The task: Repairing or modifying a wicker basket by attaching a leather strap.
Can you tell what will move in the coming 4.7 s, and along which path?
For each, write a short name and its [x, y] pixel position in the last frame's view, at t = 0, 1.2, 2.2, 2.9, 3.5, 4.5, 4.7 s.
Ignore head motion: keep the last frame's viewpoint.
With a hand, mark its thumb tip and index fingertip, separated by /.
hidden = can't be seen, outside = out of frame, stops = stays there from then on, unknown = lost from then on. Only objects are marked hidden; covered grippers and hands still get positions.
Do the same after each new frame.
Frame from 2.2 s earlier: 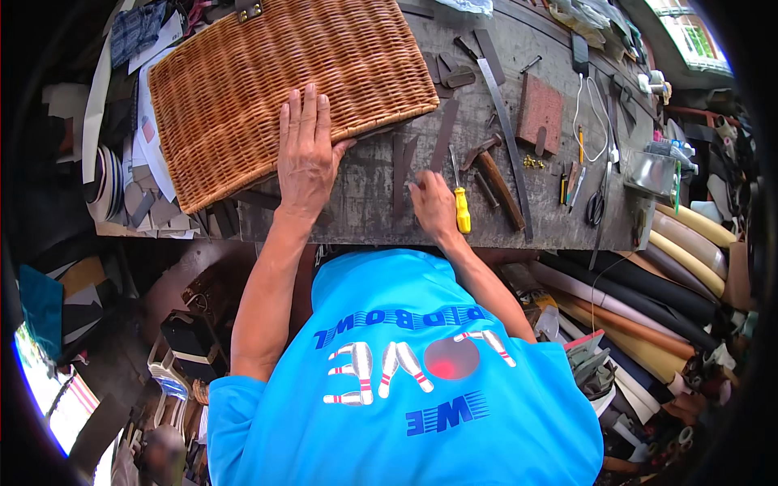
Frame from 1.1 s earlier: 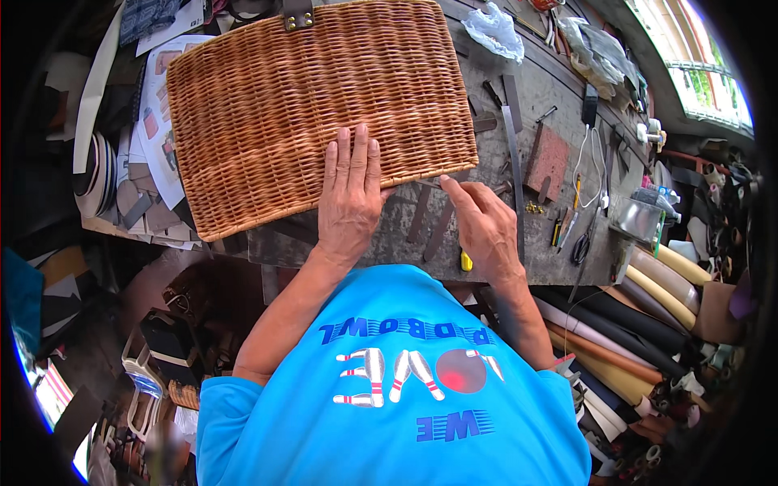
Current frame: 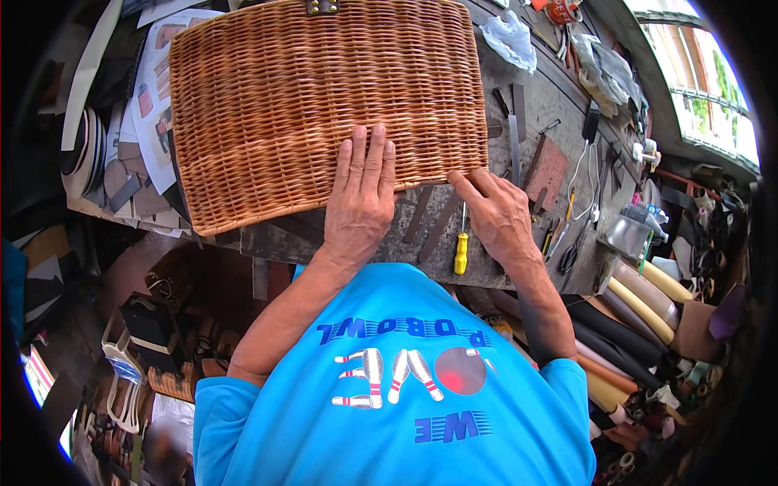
wicker basket with lid: [326, 109] [325, 107] [332, 111] [331, 160] [368, 192] stops
dark brown leather strap: hidden [442, 234] [419, 218] [407, 178] hidden hidden hidden
yellow-handled screwdriver: [461, 244] [461, 244] [461, 244] [463, 241] [470, 251] [437, 268] [438, 272]
left hand: [394, 194]/[389, 141] [396, 180]/[391, 134] [393, 173]/[389, 125] [392, 168]/[409, 128] [404, 171]/[404, 139] [429, 184]/[439, 145] [424, 173]/[431, 131]
right hand: [472, 200]/[457, 174] [435, 184]/[431, 187] [421, 165]/[414, 178] [450, 245]/[470, 229] [467, 256]/[478, 244] [440, 255]/[448, 242] [439, 259]/[447, 244]

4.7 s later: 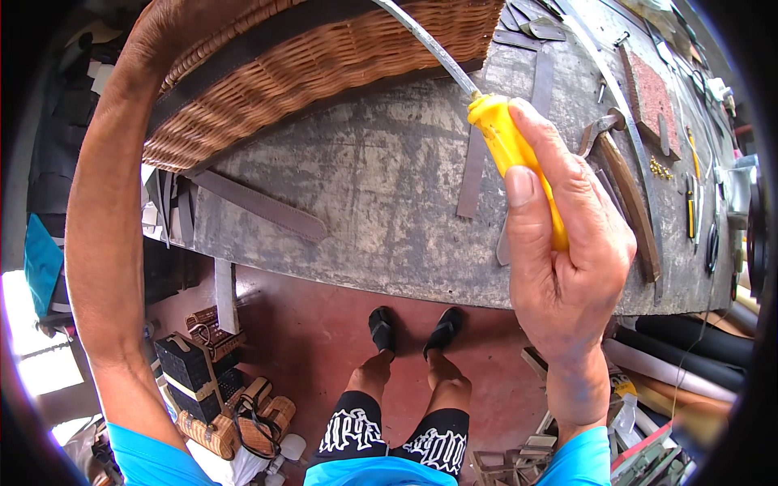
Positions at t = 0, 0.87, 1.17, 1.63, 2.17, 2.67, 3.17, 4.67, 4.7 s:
wicker basket with lid: [319, 67] [367, 62] [263, 40] [256, 22] [245, 46] [237, 54] [227, 58] [297, 64] [276, 60]
dark brown leather strap: hidden [455, 20] outside outside hidden hidden hidden hidden hidden
yellow-handled screwdriver: [490, 115] [467, 0] outside outside [368, 18] [380, 28] outside [593, 176] [589, 190]
left hand: outside outside outside outside outside outside [328, 14]/outside [354, 28]/outside [354, 30]/outside
right hand: [518, 173]/[517, 107] [504, 57]/[508, 34] [512, 133]/[496, 39] [555, 96]/[514, 13] [438, 164]/[438, 47] [408, 76]/[469, 59] [517, 95]/outside [584, 211]/[602, 148] [582, 225]/[599, 167]

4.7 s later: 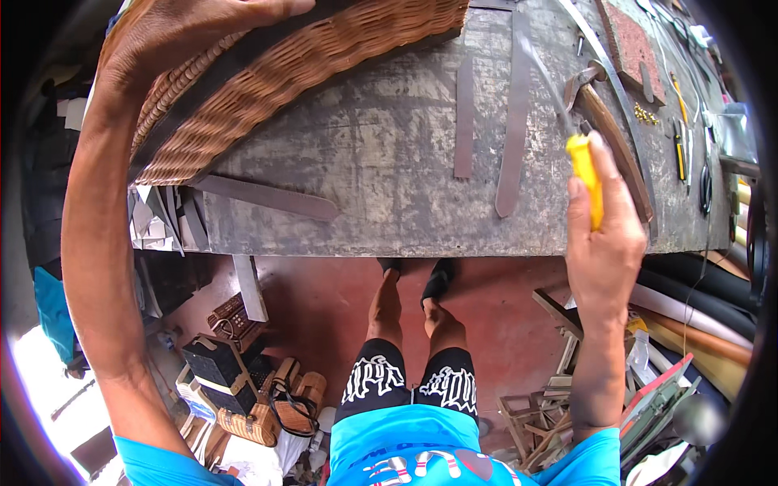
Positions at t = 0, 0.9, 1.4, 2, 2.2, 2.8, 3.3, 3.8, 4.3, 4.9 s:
wicker basket with lid: [274, 67] [263, 64] [258, 73] [258, 72] [258, 71] [263, 53] [230, 13] [240, 4] outside outside
dark brown leather strap: hidden [399, 19] outside outside outside outside [394, 8] [406, 20] [376, 35] [388, 50]
yellow-handled screwdriver: [579, 151] [571, 168] stops
left hand: [346, 30]/outside [332, 20]/outside [335, 24]/outside [334, 24]/outside [336, 23]/outside [337, 17]/outside [338, 23]/outside [355, 40]/outside [333, 56]/outside [339, 65]/outside
right hand: [575, 182]/[586, 130] [413, 65]/outside outside outside outside [398, 1]/outside outside/[380, 28] [392, 17]/[390, 37] [387, 27]/[364, 64] [392, 37]/[371, 65]

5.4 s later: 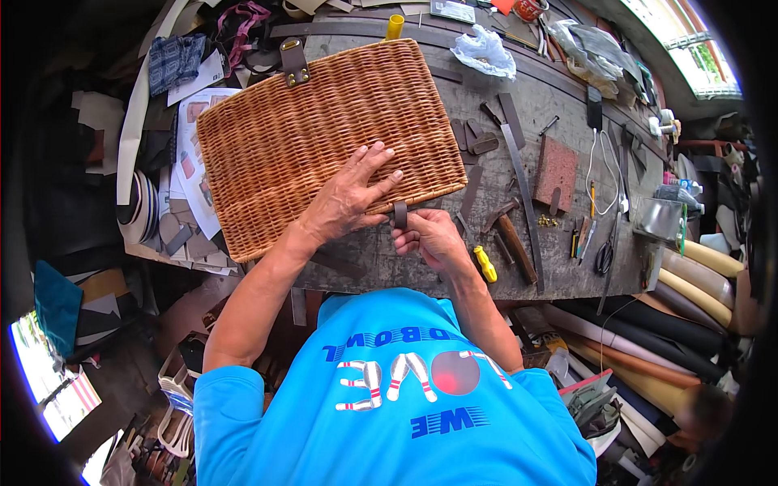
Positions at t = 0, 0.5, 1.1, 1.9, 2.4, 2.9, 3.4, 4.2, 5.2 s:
right hand: [404, 212]/[395, 223] [412, 215]/[398, 225] [408, 219]/[397, 227] [409, 211]/[399, 220] [409, 219]/[394, 226] [408, 212]/[392, 218] [404, 210]/[407, 221] [413, 203]/[418, 214] [403, 207]/[411, 218]

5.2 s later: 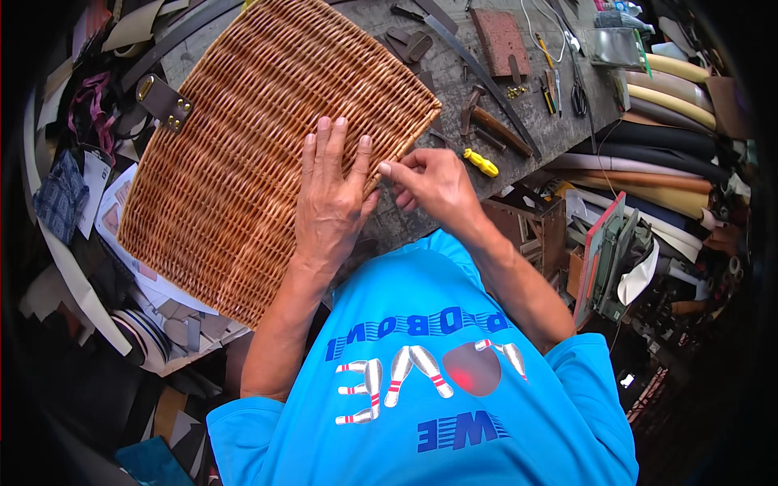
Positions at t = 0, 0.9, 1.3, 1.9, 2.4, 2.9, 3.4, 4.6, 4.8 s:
wicker basket with lid: [270, 152] [272, 149] [273, 148] [272, 141] [273, 144] [270, 154] [268, 153] [260, 171] [261, 169]
right hand: [388, 168]/[400, 170] [395, 184]/[396, 165] [390, 185]/[389, 163] [397, 170]/[385, 175] [395, 166]/[387, 165] [418, 152]/[416, 128] [397, 148]/[387, 138] [389, 152]/[370, 155] [390, 155]/[372, 156]

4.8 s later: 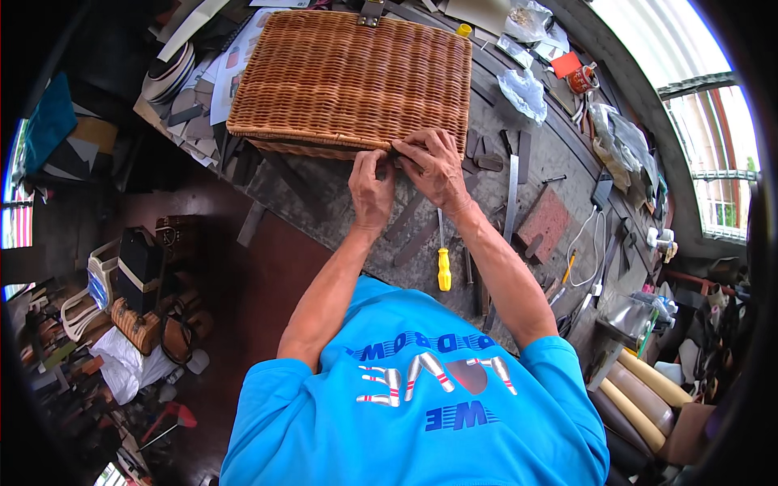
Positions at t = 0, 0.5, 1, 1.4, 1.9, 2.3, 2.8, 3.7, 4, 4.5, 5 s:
dark brown leather strap: [388, 162] [393, 161] [370, 157] hidden hidden hidden hidden hidden hidden hidden hidden
long steel ruler: [512, 204] [512, 204] [512, 204] [512, 204] [506, 221] [513, 229] [525, 187] [510, 169] [511, 171] [507, 169] [429, 155]
left hand: [390, 159]/[386, 151] [390, 161]/[391, 151] [379, 154]/[374, 147] [369, 144]/[374, 122] [383, 154]/[386, 132] [399, 153]/[395, 136] [397, 154]/[397, 137] [393, 155]/[395, 137] [391, 155]/[392, 136] [388, 151]/[392, 130] [252, 127]/[239, 107]
right hand: [406, 162]/[399, 142] [409, 169]/[402, 144] [390, 165]/[390, 146] [381, 163]/[382, 148] [492, 235]/[506, 231] [509, 246]/[521, 235] [531, 206]/[536, 183] [478, 171]/[482, 151] [462, 169]/[473, 151] [461, 167]/[477, 157] [385, 149]/[404, 128]

